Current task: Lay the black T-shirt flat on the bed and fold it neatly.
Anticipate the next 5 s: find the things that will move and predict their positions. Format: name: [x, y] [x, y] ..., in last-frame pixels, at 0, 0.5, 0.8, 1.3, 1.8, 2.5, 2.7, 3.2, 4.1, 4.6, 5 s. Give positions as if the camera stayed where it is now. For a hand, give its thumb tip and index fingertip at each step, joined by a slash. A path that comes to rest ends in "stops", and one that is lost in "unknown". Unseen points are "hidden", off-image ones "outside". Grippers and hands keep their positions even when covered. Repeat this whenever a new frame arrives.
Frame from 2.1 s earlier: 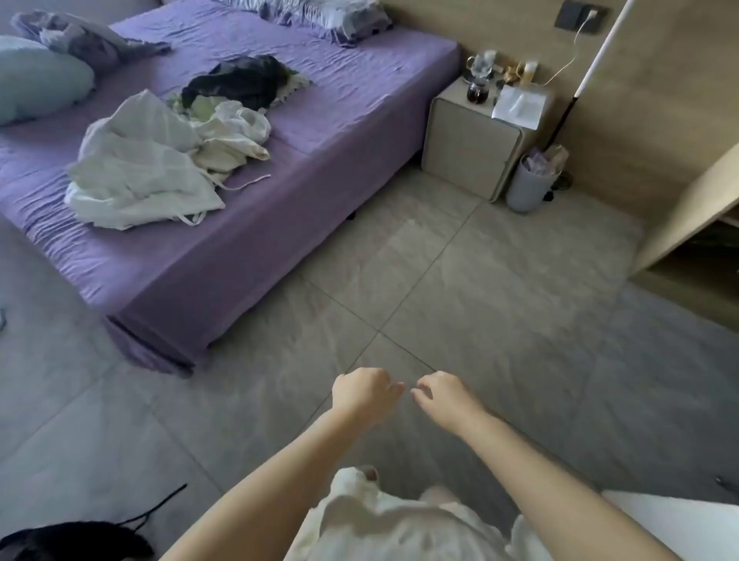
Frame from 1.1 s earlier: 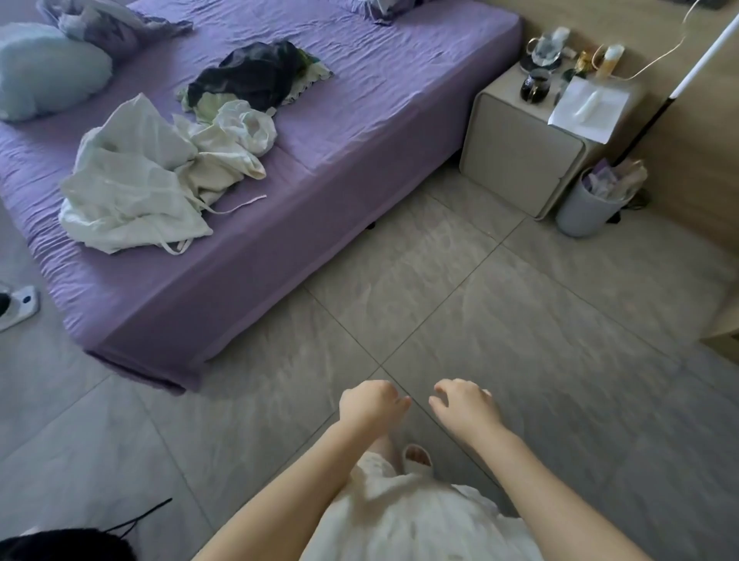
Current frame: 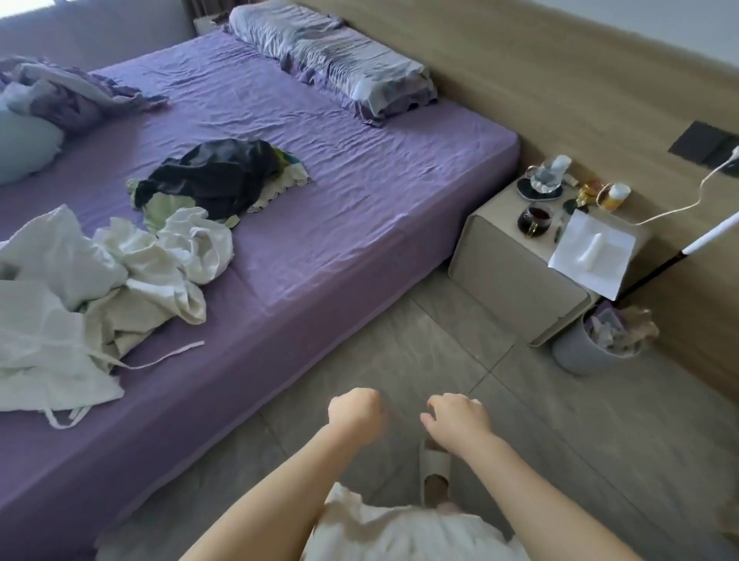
black T-shirt: [214, 176] [214, 176] [214, 176] [214, 176] [214, 176] [214, 176] [214, 176] [214, 176] [187, 117] [230, 53] [270, 26]
left hand: [382, 408]/[375, 421] [373, 324]/[367, 338] [347, 280]/[341, 294] [327, 217]/[321, 229] [329, 172]/[327, 185] [271, 142]/[269, 156] [247, 150]/[247, 162] [226, 157]/[211, 152] [218, 88]/[212, 89] outside outside
right hand: [424, 407]/[432, 404] [411, 301]/[417, 306] [379, 260]/[386, 265] [356, 195]/[363, 202] [350, 154]/[358, 158] [283, 127]/[291, 132] [271, 136]/[277, 141] [248, 144]/[244, 135] [210, 67]/[212, 69] outside outside

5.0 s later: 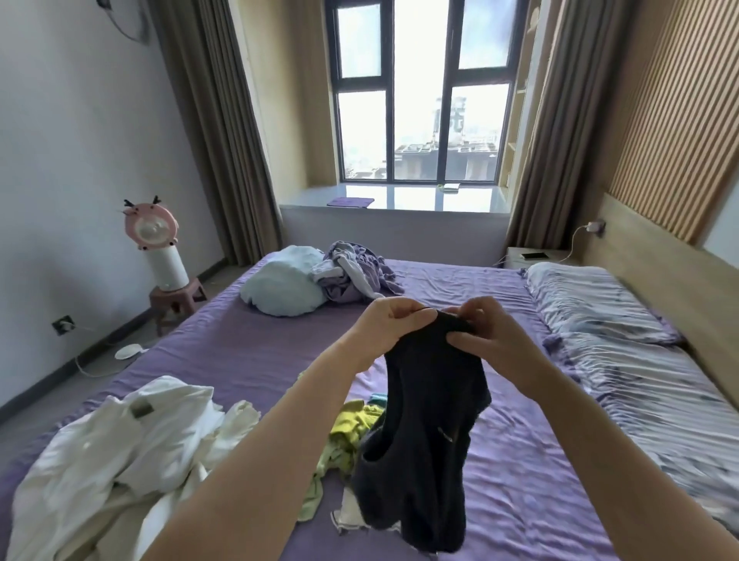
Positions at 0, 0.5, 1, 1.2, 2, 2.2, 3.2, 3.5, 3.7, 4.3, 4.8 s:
black T-shirt: [425, 434] [506, 428] [500, 409] [489, 399] [488, 445] [495, 449] [462, 416] [464, 421] [473, 444] [459, 480] outside
left hand: [435, 313]/[433, 323] [481, 365]/[469, 318] [486, 292]/[497, 289] [493, 268]/[507, 268] [467, 329]/[473, 342] [471, 320]/[476, 328] [474, 277]/[452, 308] [467, 341]/[446, 328] [432, 385]/[434, 350] [397, 365]/[400, 359] [336, 448]/[355, 439]
right hand: [448, 339]/[453, 318] [514, 274]/[501, 283] [543, 280]/[531, 281] [525, 304]/[524, 298] [503, 300]/[502, 293] [502, 350]/[490, 332] [471, 315]/[475, 312] [512, 305]/[519, 314] [534, 316]/[538, 322] [580, 383]/[572, 387] [642, 545]/outside

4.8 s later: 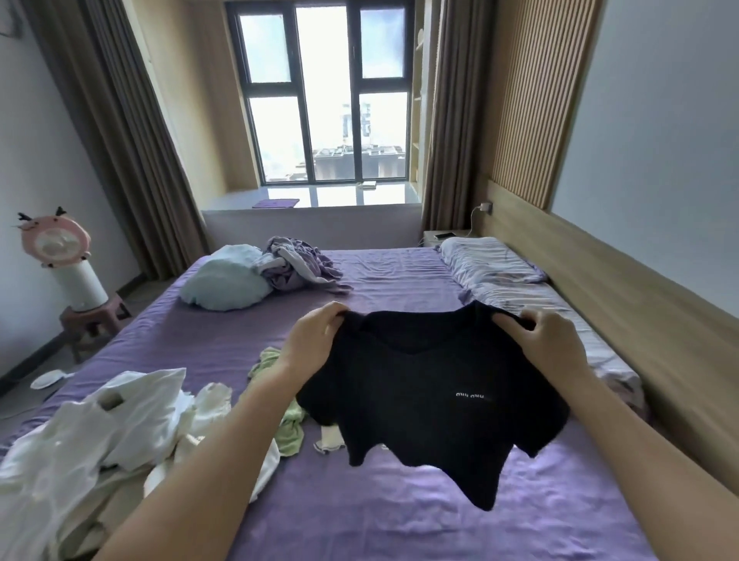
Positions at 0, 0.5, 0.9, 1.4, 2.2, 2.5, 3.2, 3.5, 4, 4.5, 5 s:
black T-shirt: [427, 396] [433, 494] [429, 507] [425, 517] [420, 504] [420, 504] [420, 504] [420, 504] [421, 501] [394, 463] [408, 455]
mustard-yellow T-shirt: [361, 323] [361, 323] [361, 323] [361, 323] [343, 338] [328, 345] [302, 357] [304, 367] stops
light green garment: [281, 405] [281, 405] [281, 405] [281, 405] [281, 405] [274, 383] [256, 390] [260, 401] stops
teal striped and cream garment: [330, 437] [330, 437] [330, 437] [330, 437] [374, 375] [354, 413] [334, 395] [345, 383] stops
left hand: [338, 317]/[347, 313] [358, 359]/[354, 360] [382, 397]/[381, 402] [381, 385]/[380, 388] [362, 397]/[360, 378] [345, 391]/[341, 367] [315, 371]/[308, 354] [327, 380]/[321, 370] [361, 423]/[356, 424] [332, 404]/[330, 398] [408, 433]/[415, 424]
right hand: [495, 314]/[528, 340] [496, 367]/[517, 385] [465, 403]/[475, 407] [453, 384]/[456, 389] [364, 394]/[370, 374] [346, 388]/[351, 367] [321, 370]/[320, 354] [360, 393]/[358, 384] [374, 411]/[372, 405] [365, 394]/[365, 386] [446, 421]/[447, 402]

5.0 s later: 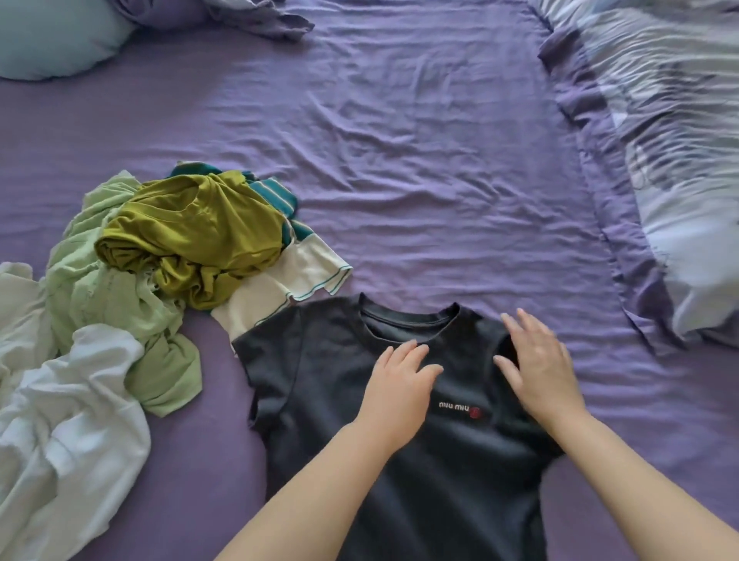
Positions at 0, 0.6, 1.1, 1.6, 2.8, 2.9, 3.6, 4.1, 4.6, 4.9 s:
black T-shirt: [416, 451] [458, 445] [418, 448] [418, 457] [388, 457] [387, 460] [405, 478] [414, 514] [414, 514] [418, 500]
left hand: [418, 396]/[434, 376] [472, 298]/[468, 290] [469, 449]/[459, 411] [384, 419]/[379, 376] [271, 375]/[260, 365] [275, 369]/[269, 343] [334, 394]/[320, 344] outside/[326, 533] outside outside
right hand: [497, 365]/[505, 323] [559, 341]/[568, 344] [550, 392]/[567, 341] [487, 395]/[500, 350] [305, 396]/[316, 352] [311, 407]/[325, 362] [364, 490]/[388, 440] outside outside outside

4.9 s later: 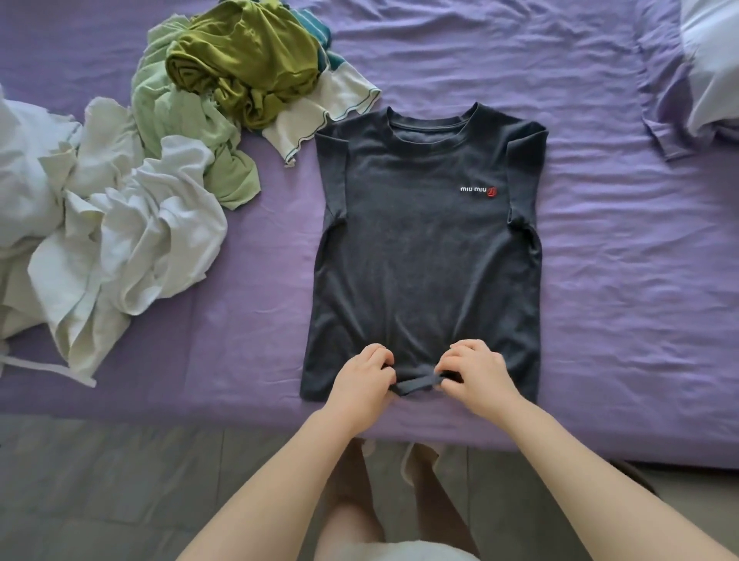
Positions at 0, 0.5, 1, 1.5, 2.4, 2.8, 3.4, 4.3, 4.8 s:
black T-shirt: [427, 254] [427, 212] [426, 190] [434, 194] [439, 199] [436, 194] [436, 191] [486, 199] [492, 197]
left hand: [387, 392]/[386, 385] [409, 268]/[387, 255] [379, 130]/[378, 135] [400, 146]/[414, 131] [453, 125]/[448, 118] [403, 147]/[386, 113] [324, 145]/[335, 166] [451, 175]/[441, 154] [469, 153]/[462, 146]
right hand: [438, 382]/[433, 376] [438, 274]/[451, 250] [492, 138]/[495, 136] [509, 155]/[516, 139] [523, 140]/[540, 119] [495, 179]/[498, 134] [347, 177]/[355, 154] [521, 189]/[554, 158] [519, 161]/[528, 158]

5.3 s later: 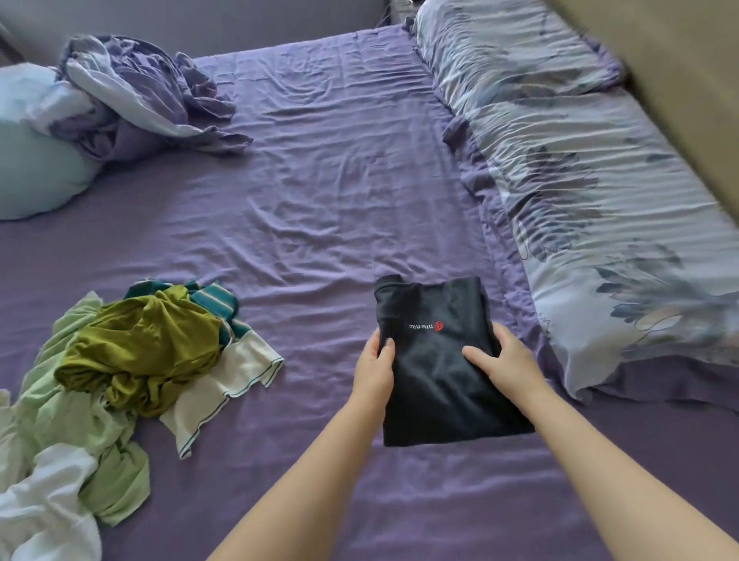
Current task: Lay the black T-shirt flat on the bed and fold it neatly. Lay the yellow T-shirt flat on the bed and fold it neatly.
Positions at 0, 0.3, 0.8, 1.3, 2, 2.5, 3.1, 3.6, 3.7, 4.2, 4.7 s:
black T-shirt: [441, 364] [443, 355] [455, 335] stops
mustard-yellow T-shirt: [141, 347] [141, 347] [141, 347] [141, 347] [141, 347] [141, 347] [149, 342] [96, 347] [77, 347] outside outside
left hand: [392, 339]/[392, 322] [414, 350]/[376, 334] [397, 423]/[376, 388] [299, 509]/[293, 493] [156, 477]/[164, 465] [79, 394]/[95, 386] [84, 345]/[73, 329] [51, 359]/[54, 359] [31, 372]/[22, 371] outside unknown
right hand: [463, 347]/[469, 329] [466, 359]/[490, 322] [470, 405]/[483, 363] [343, 484]/[347, 437] [222, 462]/[232, 422] [139, 405]/[159, 372] [125, 346]/[152, 313] [106, 312]/[95, 314] [84, 304]/[68, 307] outside unknown

